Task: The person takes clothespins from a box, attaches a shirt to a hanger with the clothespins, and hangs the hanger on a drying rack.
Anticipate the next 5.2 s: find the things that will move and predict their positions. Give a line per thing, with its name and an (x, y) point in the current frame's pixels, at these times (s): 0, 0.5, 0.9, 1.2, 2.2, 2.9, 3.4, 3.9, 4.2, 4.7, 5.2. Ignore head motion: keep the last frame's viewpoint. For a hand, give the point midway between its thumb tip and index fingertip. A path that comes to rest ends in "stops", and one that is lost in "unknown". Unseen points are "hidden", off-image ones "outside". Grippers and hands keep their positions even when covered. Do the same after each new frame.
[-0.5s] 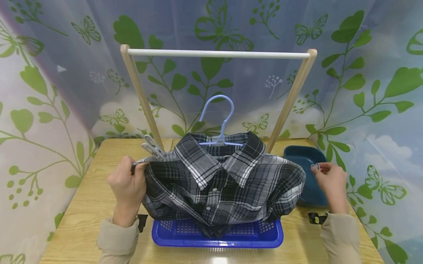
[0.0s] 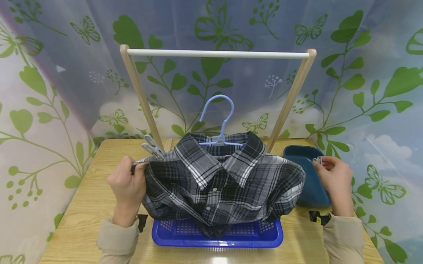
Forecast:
gray clothespin: (317, 161) (318, 153) (319, 147) (317, 144) (299, 142) (281, 145) (277, 148) stops
right hand: (313, 159) (313, 150) (312, 143) (311, 138) (298, 138) (283, 142) (279, 144) stops

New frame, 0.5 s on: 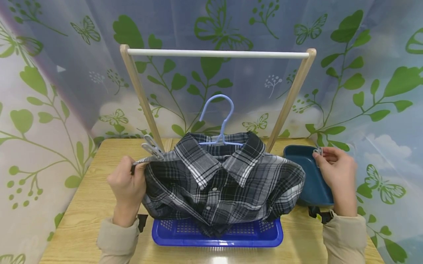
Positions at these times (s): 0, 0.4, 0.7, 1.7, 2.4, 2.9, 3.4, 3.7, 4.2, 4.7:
gray clothespin: (318, 153) (318, 147) (317, 144) (298, 142) (281, 145) (277, 148) stops
right hand: (313, 150) (312, 143) (311, 138) (298, 138) (283, 142) (279, 143) stops

